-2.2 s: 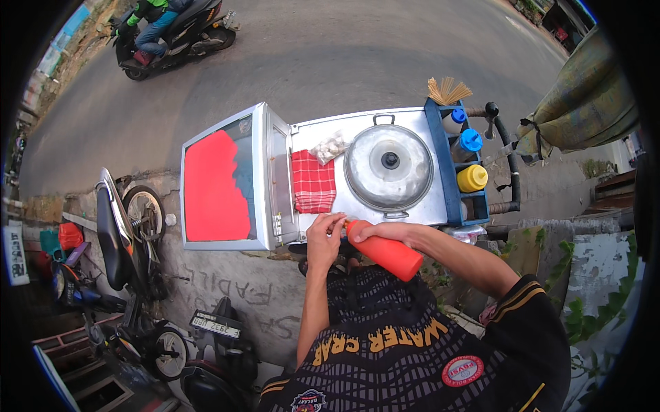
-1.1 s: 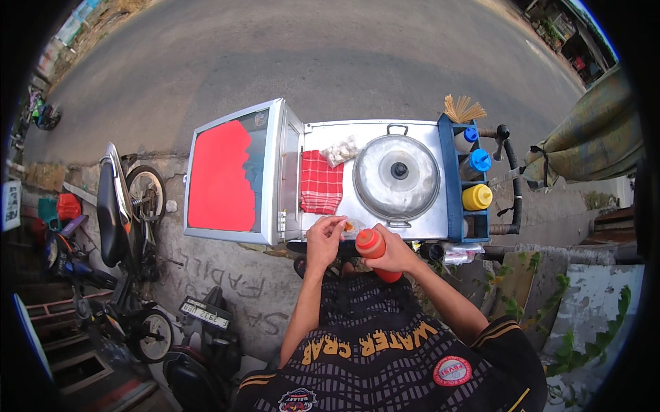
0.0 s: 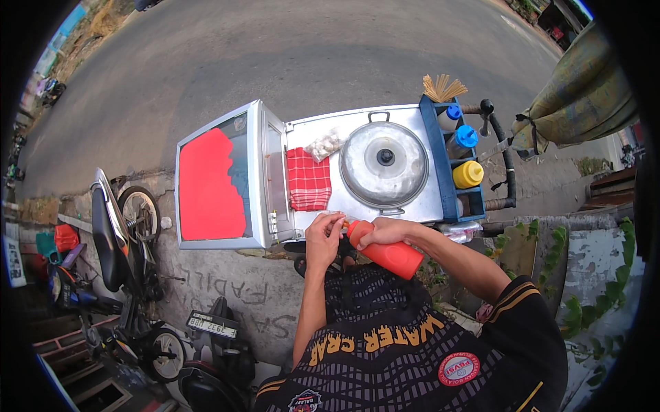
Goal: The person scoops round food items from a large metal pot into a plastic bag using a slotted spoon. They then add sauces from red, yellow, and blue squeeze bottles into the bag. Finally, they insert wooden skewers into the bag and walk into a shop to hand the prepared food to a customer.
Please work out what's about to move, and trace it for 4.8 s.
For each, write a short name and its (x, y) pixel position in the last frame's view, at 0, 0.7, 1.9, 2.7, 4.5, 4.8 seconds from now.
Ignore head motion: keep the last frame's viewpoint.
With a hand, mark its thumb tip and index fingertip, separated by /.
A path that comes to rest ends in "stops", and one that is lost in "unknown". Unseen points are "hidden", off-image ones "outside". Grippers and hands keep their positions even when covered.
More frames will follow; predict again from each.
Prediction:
red squeeze bottle: (387, 250) (385, 251) (375, 246) (382, 246) (477, 204) (477, 204)
clear plastic bag of food balls: (343, 225) (344, 225) (314, 213) (299, 203) (334, 213) (334, 212)
left hand: (342, 219)/(343, 215) (343, 220)/(344, 216) (299, 208)/(299, 206) (296, 207)/(290, 204) (324, 201)/(323, 200) (325, 198)/(324, 198)
right hand: (361, 248)/(368, 248) (360, 248)/(368, 248) (358, 243)/(360, 231) (369, 246)/(375, 225) (493, 201)/(516, 191) (488, 182)/(498, 167)

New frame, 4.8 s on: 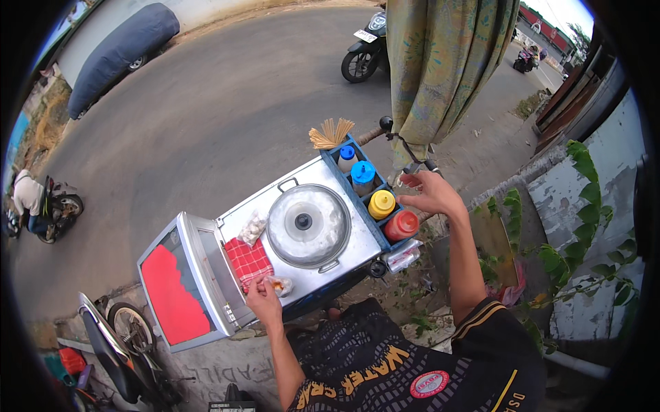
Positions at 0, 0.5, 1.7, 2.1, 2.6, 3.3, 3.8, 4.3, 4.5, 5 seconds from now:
yellow squeeze bottle: (382, 205) (380, 201) (358, 250) (309, 297) (319, 301) (318, 302) (305, 298) (316, 309) (314, 309) (312, 302)
left hand: (266, 278)/(266, 277) (272, 281)/(272, 279) (272, 284)/(272, 282) (275, 286)/(275, 284) (279, 290)/(279, 286) (276, 288)/(276, 284) (273, 284)/(273, 281) (278, 287)/(278, 283) (278, 288)/(278, 284) (270, 284)/(271, 281)
right hand: (400, 204)/(407, 181) (388, 210)/(390, 184) (346, 258)/(360, 237) (321, 312)/(319, 289) (311, 311)/(322, 302) (312, 313)/(314, 301) (312, 316)/(307, 293) (306, 316)/(313, 309) (304, 314)/(313, 310) (310, 315)/(308, 291)

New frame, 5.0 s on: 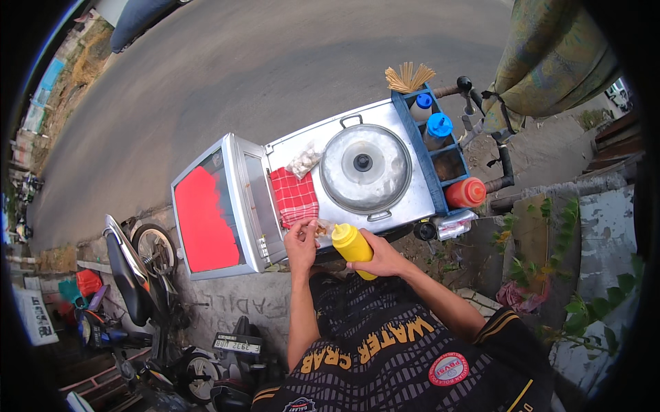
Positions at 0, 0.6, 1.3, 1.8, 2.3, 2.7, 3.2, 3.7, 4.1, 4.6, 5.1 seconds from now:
yellow squeeze bottle: (355, 250) (444, 159) stops
dark sauce bottle with light blue cap: (437, 131) (437, 131) (437, 131) (443, 115) (367, 185) (367, 258) (351, 268) (352, 273) (351, 270) (420, 144) (436, 110)
clear plastic bag of food balls: (321, 231) (327, 230) (325, 233) (323, 233) (319, 234) (319, 232) (322, 232) (325, 231) (318, 231) (301, 223) (295, 220)
left hand: (313, 222)/(314, 220) (316, 221)/(317, 220) (316, 222)/(317, 221) (316, 224)/(317, 221) (315, 223)/(317, 222) (316, 225)/(316, 222) (315, 233)/(315, 229) (317, 232)/(317, 230) (309, 224)/(311, 221) (289, 214)/(291, 214) (277, 212)/(280, 212)
right hand: (350, 264)/(352, 238) (430, 155)/(458, 149) (428, 142)/(460, 127) (430, 115)/(455, 98) (380, 166)/(380, 146) (335, 252)/(345, 253) (328, 250)/(331, 264) (330, 256)/(331, 267) (335, 268)/(334, 254) (409, 153)/(432, 125) (429, 107)/(451, 88)

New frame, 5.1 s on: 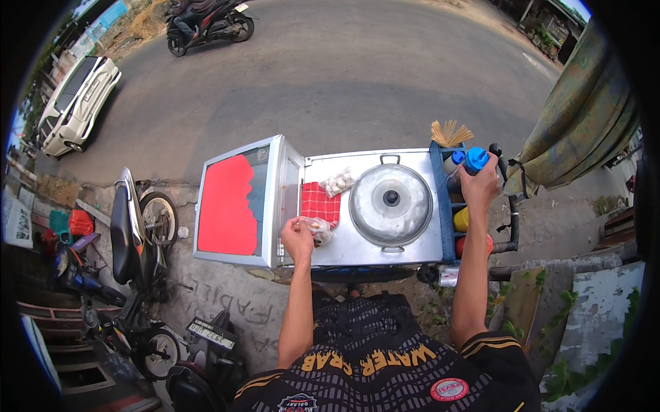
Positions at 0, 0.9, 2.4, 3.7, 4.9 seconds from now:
dark sauce bottle with light blue cap: (469, 169) (473, 179) (463, 185) stops
clear plastic bag of food balls: (337, 182) (337, 182) (337, 182) (337, 183) (343, 230)
left hand: (302, 219)/(304, 220) (314, 230)/(297, 222) (309, 214)/(308, 212) (340, 195)/(329, 178) (330, 240)/(326, 239)
right hand: (464, 165)/(486, 154) (469, 172)/(494, 163) (314, 252)/(322, 238) (356, 216)/(361, 209) (348, 244)/(346, 239)

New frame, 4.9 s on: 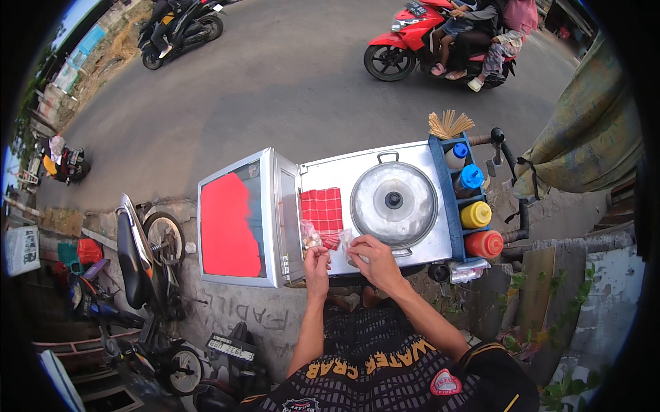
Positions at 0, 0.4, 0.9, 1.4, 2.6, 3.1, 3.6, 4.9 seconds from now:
red squeeze bottle: (484, 244) (484, 244) (480, 245) (483, 246) (408, 323) (399, 336) (400, 348) (411, 338)
clear plastic bag of food balls: (345, 243) (365, 268) (377, 274) (366, 277) (374, 273) (371, 285) (375, 289) (385, 283)
left hand: (335, 251)/(330, 249) (358, 266)/(358, 272) (369, 266)/(366, 277) (358, 269)/(354, 280) (375, 278)/(371, 282) (370, 300)/(368, 300) (375, 306)/(372, 307) (380, 285)/(376, 292)
right hand: (353, 255)/(351, 250) (379, 286)/(382, 278) (468, 244)/(489, 237) (471, 244)/(489, 238) (388, 313)/(387, 316) (381, 316)/(379, 327) (388, 325)/(382, 341) (400, 325)/(390, 328)

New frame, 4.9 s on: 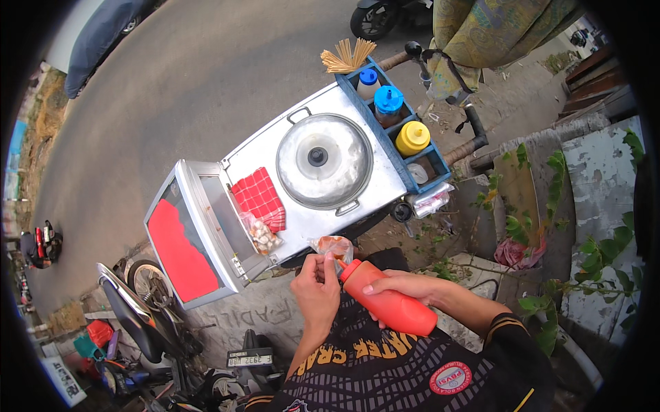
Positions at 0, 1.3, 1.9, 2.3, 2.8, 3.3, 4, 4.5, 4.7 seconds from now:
red squeeze bottle: (388, 299) (435, 167) stops
dark sauce bottle with light blue cap: (388, 106) (388, 106) (393, 98) (361, 138) (361, 294) (367, 307) (361, 306) (360, 294) (366, 288)
clear plastic bag of food balls: (334, 250) (318, 250) (316, 253) (310, 250) (296, 258) (309, 267) (303, 264) (300, 253) (302, 252)
left hand: (329, 254)/(330, 262) (305, 244)/(311, 255) (305, 247)/(310, 255) (297, 247)/(304, 255) (295, 261)/(297, 267) (310, 276)/(312, 280) (299, 269)/(302, 276) (296, 258)/(299, 266) (294, 253)/(299, 262)
right hand: (366, 290)/(363, 294) (425, 175)/(459, 151) (383, 104)/(400, 81) (368, 122)/(365, 102) (319, 286)/(331, 293) (326, 283)/(337, 300) (318, 292)/(328, 302) (317, 278)/(329, 288) (325, 284)/(336, 284)

